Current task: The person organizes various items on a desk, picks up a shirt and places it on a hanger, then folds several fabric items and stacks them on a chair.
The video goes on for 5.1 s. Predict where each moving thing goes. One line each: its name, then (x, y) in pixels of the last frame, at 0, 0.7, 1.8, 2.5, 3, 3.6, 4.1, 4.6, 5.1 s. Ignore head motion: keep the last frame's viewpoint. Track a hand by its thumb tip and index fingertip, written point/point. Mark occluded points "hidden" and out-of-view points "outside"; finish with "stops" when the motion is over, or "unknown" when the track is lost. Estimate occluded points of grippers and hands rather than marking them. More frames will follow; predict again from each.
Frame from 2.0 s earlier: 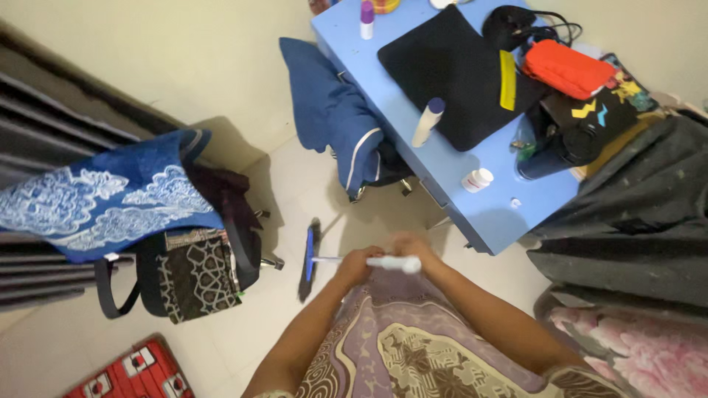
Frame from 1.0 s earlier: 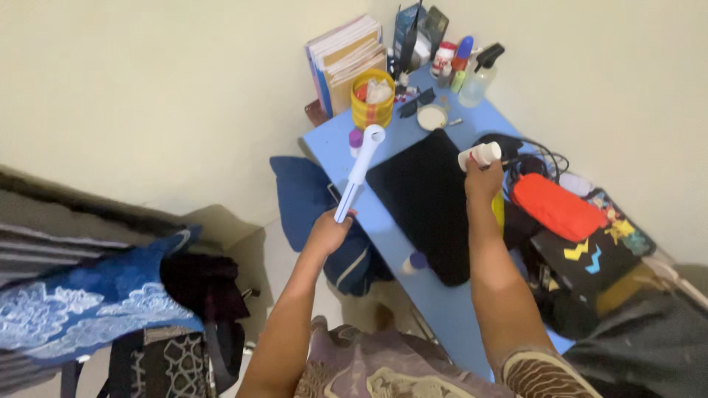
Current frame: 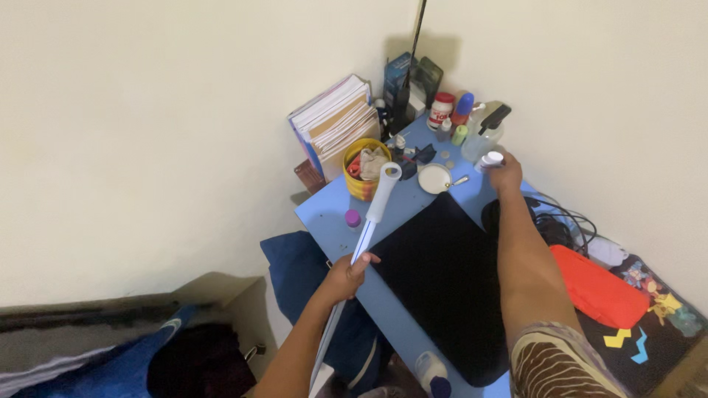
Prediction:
broom with pale blue handle: (341, 298) (333, 298) (338, 282) (370, 299) (341, 317) (257, 316) (245, 319) (246, 305) (256, 319)
small bottle with purple cap: (353, 220) (353, 220) (491, 159) (476, 191) stops
tall white bottle with dark blue cap: (433, 375) (433, 375) (433, 375) (433, 375) (371, 329) (317, 307) (330, 328) (328, 325) (318, 333)
left hand: (366, 250)/(375, 264) (351, 249)/(364, 256) (364, 245)/(368, 255) (401, 292)/(389, 291) (365, 311)/(357, 305) (268, 299)/(278, 300) (262, 302)/(271, 304) (263, 295)/(268, 297) (279, 322)/(254, 290)
right hand: (487, 163)/(495, 147) (379, 225)/(382, 197) (484, 170)/(513, 145) (465, 393)/(453, 336) (389, 371)/(394, 322) (327, 339)/(314, 318) (311, 300)/(303, 279) (319, 314)/(318, 299) (318, 340)/(326, 322)

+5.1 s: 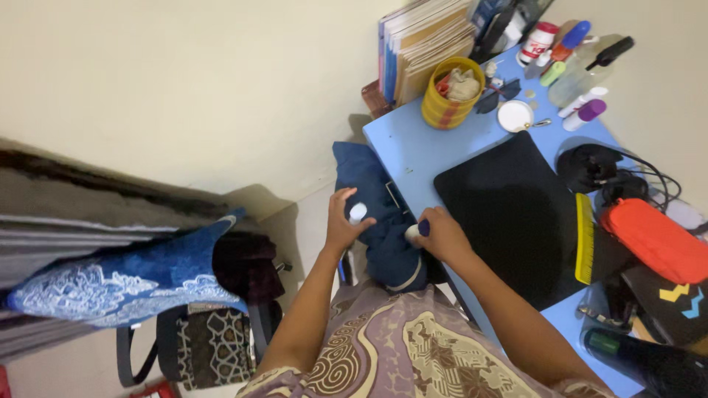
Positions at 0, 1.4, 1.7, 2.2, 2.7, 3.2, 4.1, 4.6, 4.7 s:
broom with pale blue handle: (355, 217) hidden hidden hidden hidden hidden (406, 237) stops
tall white bottle with dark blue cap: (417, 232) (651, 24) (641, 14) (621, 19) (614, 34) stops
coiled black belt: (586, 168) (586, 168) (586, 168) (586, 168) (618, 62) (598, 84) (599, 108) stops
yellow comb: (584, 238) (584, 238) (584, 238) (584, 238) (584, 238) (584, 238) (612, 149) outside outside
left hand: (376, 221)/(354, 191) (545, 80)/(546, 71) (578, 61)/(565, 47) (586, 53)/(572, 35) (566, 80)/(566, 76) (560, 97)/(568, 79) (521, 124)/(527, 111) (568, 144)/(577, 132) (587, 149)/(598, 134)
right hand: (415, 239)/(423, 224) (662, 26)/outside (644, 20)/outside (607, 41)/(655, 6) (591, 73)/(597, 65) (592, 91)/(600, 77) (607, 176)/(621, 158) outside outside

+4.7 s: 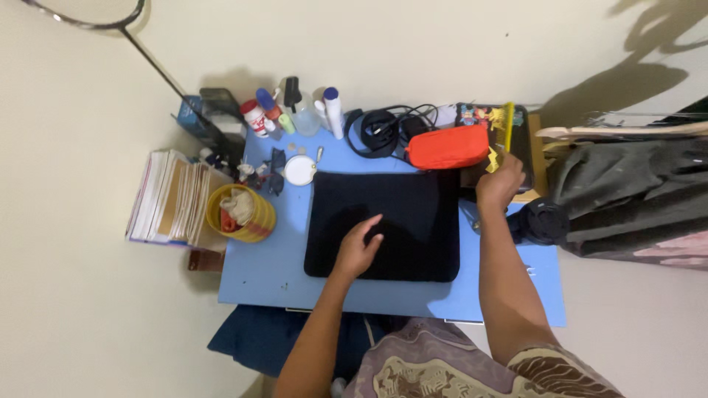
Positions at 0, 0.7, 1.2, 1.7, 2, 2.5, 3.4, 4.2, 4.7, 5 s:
broom with pale blue handle: (338, 387) (338, 387) (338, 387) (338, 387) (338, 387) (338, 387) (338, 387) (338, 387) outside (381, 389)
yellow comb: (508, 135) (479, 183) stops
black laptop sleeve: (383, 226) (399, 228) (389, 224) (392, 213) (362, 231) stops
yellow striped round container: (241, 212) (241, 212) (241, 212) (241, 212) (237, 201) (260, 193) (271, 180) stops
small clear plastic cap: (530, 271) (530, 271) (530, 271) (530, 271) (530, 271) (530, 271) (530, 271) (530, 271) (482, 293) (431, 262)
left hand: (379, 235)/(378, 215) (335, 241)/(314, 222) (327, 250)/(314, 242) (274, 228)/(239, 226) (264, 220)/(228, 209) (274, 217)/(250, 207) (272, 261)/(269, 248) (356, 375)/(361, 379) outside (370, 392)/(395, 397)
right hand: (499, 173)/(503, 152) (456, 230)/(471, 211) (434, 253)/(450, 237) (428, 243)/(462, 223) (378, 249)/(386, 219) (312, 252)/(305, 230) (322, 294)/(317, 288) (391, 345)/(387, 336) (494, 323)/(490, 311) (439, 284)/(441, 276)

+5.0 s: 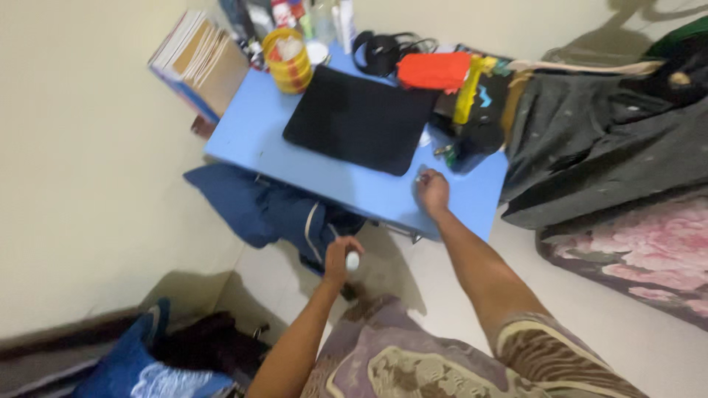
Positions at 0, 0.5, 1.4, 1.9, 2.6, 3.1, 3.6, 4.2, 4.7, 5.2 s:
broom with pale blue handle: (351, 265) (348, 276) (297, 372) (361, 377) (360, 327) (358, 341) (424, 345) (497, 267) (412, 285) (356, 288)
blue garment with white stripes: (277, 212) (277, 212) (277, 212) (277, 212) (135, 346) (256, 369) (359, 389) (444, 332) (419, 372) (422, 352)
left hand: (337, 240)/(359, 254) (351, 252)/(362, 268) (314, 359)/(309, 347) (280, 296)/(233, 277) outside/(41, 386) (219, 391)/(226, 371) outside/(362, 396) (468, 382)/(487, 372) (441, 378)/(452, 361) (440, 375)/(446, 353)
right hand: (419, 181)/(423, 174) (399, 229)/(397, 221) (323, 380)/(319, 384) (366, 385)/(360, 377) (371, 288)/(360, 290) (312, 350)/(316, 312) (379, 382)/(374, 355) (500, 284)/(503, 272) (423, 307)/(420, 299) (460, 318)/(455, 306)

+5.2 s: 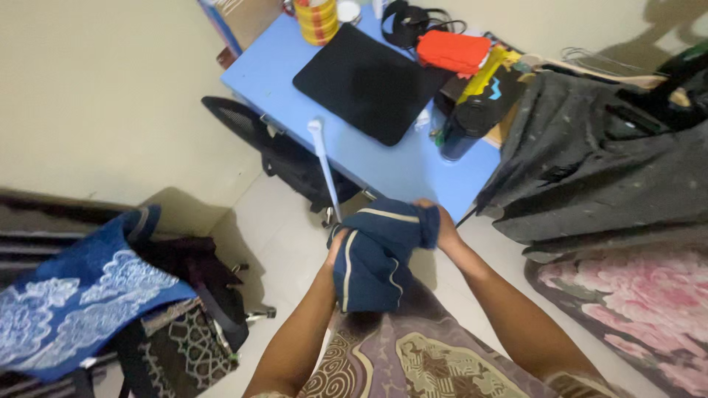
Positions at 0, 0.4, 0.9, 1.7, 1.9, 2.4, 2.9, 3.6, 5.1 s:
blue garment with white stripes: (376, 252) (428, 275) (477, 258) (556, 222) (550, 216) (613, 184) (631, 171) (651, 146) (628, 168)
left hand: (378, 237)/(389, 226) (410, 224)/(416, 215) (458, 267)/(455, 233) (480, 146)/(492, 127) (508, 149)/(516, 147) (602, 125)/(618, 98) (603, 70)/(608, 55) (627, 31)/(638, 13) (607, 62)/(617, 47)
right hand: (414, 216)/(412, 208) (456, 295)/(453, 280) (512, 247)/(521, 222) (677, 203)/(684, 192) (699, 192)/(684, 161) outside outside outside outside

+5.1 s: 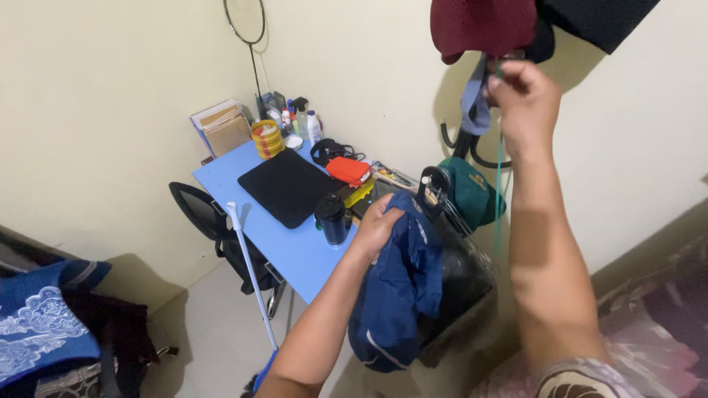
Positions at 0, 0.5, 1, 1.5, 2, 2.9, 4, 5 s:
blue garment with white stripes: (396, 282) (376, 315) (340, 382) outside outside outside (429, 284) (420, 317)
green wire hanger: (500, 166) (444, 304) (370, 324) outside (351, 386) outside (441, 235) hidden
left hand: (403, 209)/(411, 201) (390, 243)/(399, 218) (361, 300)/(365, 311) (340, 342)/(370, 316) (289, 334)/(315, 310) (358, 388)/(376, 353) (393, 225)/(392, 211) (257, 360)/(256, 349)
right hand: (492, 80)/(494, 72) (525, 275)/(534, 275) (428, 295)/(426, 281) (409, 364)/(406, 359) (402, 370)/(401, 364) (419, 388)/(425, 384) (469, 260)/(472, 259) (312, 371)/(301, 358)

